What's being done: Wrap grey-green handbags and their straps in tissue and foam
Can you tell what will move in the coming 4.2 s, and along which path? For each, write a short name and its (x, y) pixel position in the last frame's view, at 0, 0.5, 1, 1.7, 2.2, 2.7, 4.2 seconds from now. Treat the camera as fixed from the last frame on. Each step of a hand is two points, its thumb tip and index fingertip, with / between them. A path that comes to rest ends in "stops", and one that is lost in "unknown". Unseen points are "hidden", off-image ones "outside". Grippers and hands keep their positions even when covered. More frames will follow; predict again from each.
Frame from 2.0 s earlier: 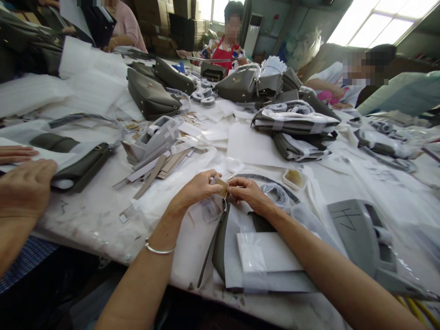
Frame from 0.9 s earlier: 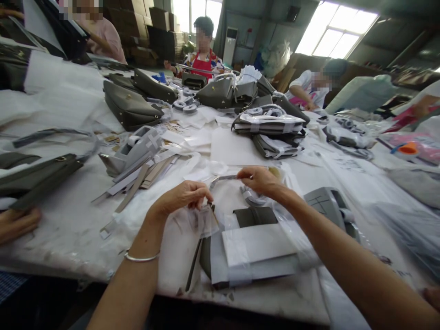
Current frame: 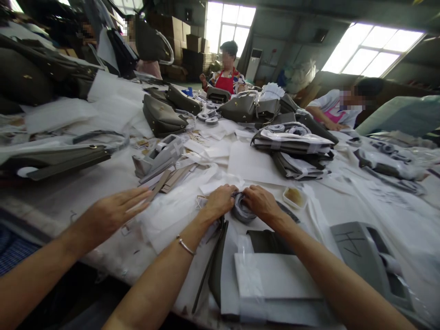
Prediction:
brown and white cardboard strip: hidden hidden hidden (184, 173) (198, 155) (236, 167) (253, 175)
left hand: (230, 198)/(237, 193) (242, 204)/(240, 197) (241, 204)/(245, 201) unknown
right hand: (244, 199)/(243, 197) (246, 201)/(244, 197) (250, 185)/(247, 186) (193, 169)/(194, 171) (202, 155)/(201, 156) (236, 166)/(241, 167) (259, 175)/(270, 179)

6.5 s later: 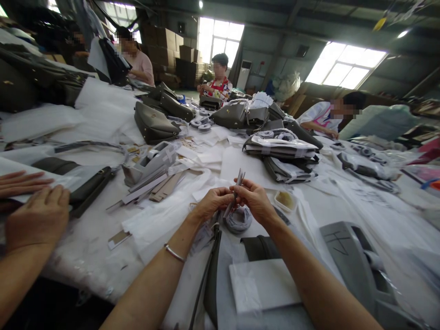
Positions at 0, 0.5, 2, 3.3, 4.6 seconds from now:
grey-green handbag wrapped in foam: (261, 277) (261, 277) (261, 277) (264, 288) (273, 284)
coiled strap wrapped in tissue: (238, 218) (238, 218) (239, 216) (237, 215) (248, 218)
brown and white cardboard strip: (241, 183) (237, 191) (244, 222) (236, 202) (245, 196)
brown and white cardboard strip: (238, 180) (194, 165) hidden hidden hidden
left hand: (237, 196)/(238, 198) (193, 175)/(194, 173) (234, 210)/(236, 201) (234, 207)/(234, 201) (246, 204)/(241, 207)
right hand: (234, 187)/(234, 182) (235, 191)/(234, 183) (252, 219)/(255, 220) (245, 209)/(239, 208) (255, 215)/(247, 216)

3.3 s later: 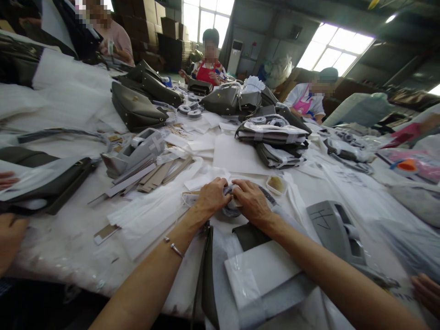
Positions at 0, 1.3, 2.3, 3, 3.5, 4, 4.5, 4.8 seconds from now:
grey-green handbag wrapped in foam: (258, 266) (266, 262) (268, 271) (265, 272) (264, 272) (263, 268) (260, 263) (260, 263)
coiled strap wrapped in tissue: (231, 202) (237, 202) (246, 218) (242, 221) (240, 216) (232, 207) (229, 206) (228, 205)
brown and white cardboard strip: (230, 189) (238, 183) (250, 206) (247, 210) (243, 206) (235, 197) (232, 196) (229, 193)
piece of clear tape: hidden hidden hidden hidden hidden (372, 256) (392, 265) (398, 301)
left hand: (228, 194)/(227, 188) (239, 190)/(234, 193) (257, 213)/(245, 207) (252, 214)/(250, 214) (247, 204)/(242, 204) (234, 196)/(232, 197) (231, 195)/(230, 196) (230, 193)/(228, 195)
right hand: (239, 195)/(232, 194) (248, 200)/(241, 202) (252, 211)/(251, 210) (255, 214)/(249, 214) (261, 224)/(255, 202) (382, 256)/(370, 259) (403, 270)/(390, 268) (403, 305)/(404, 317)

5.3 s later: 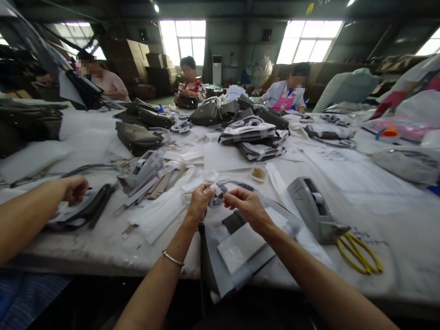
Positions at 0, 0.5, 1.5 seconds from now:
piece of clear tape: (221, 199) (214, 191) (213, 185)
right hand: (226, 195)/(227, 201) (214, 192)/(217, 198) (219, 188)/(213, 183)

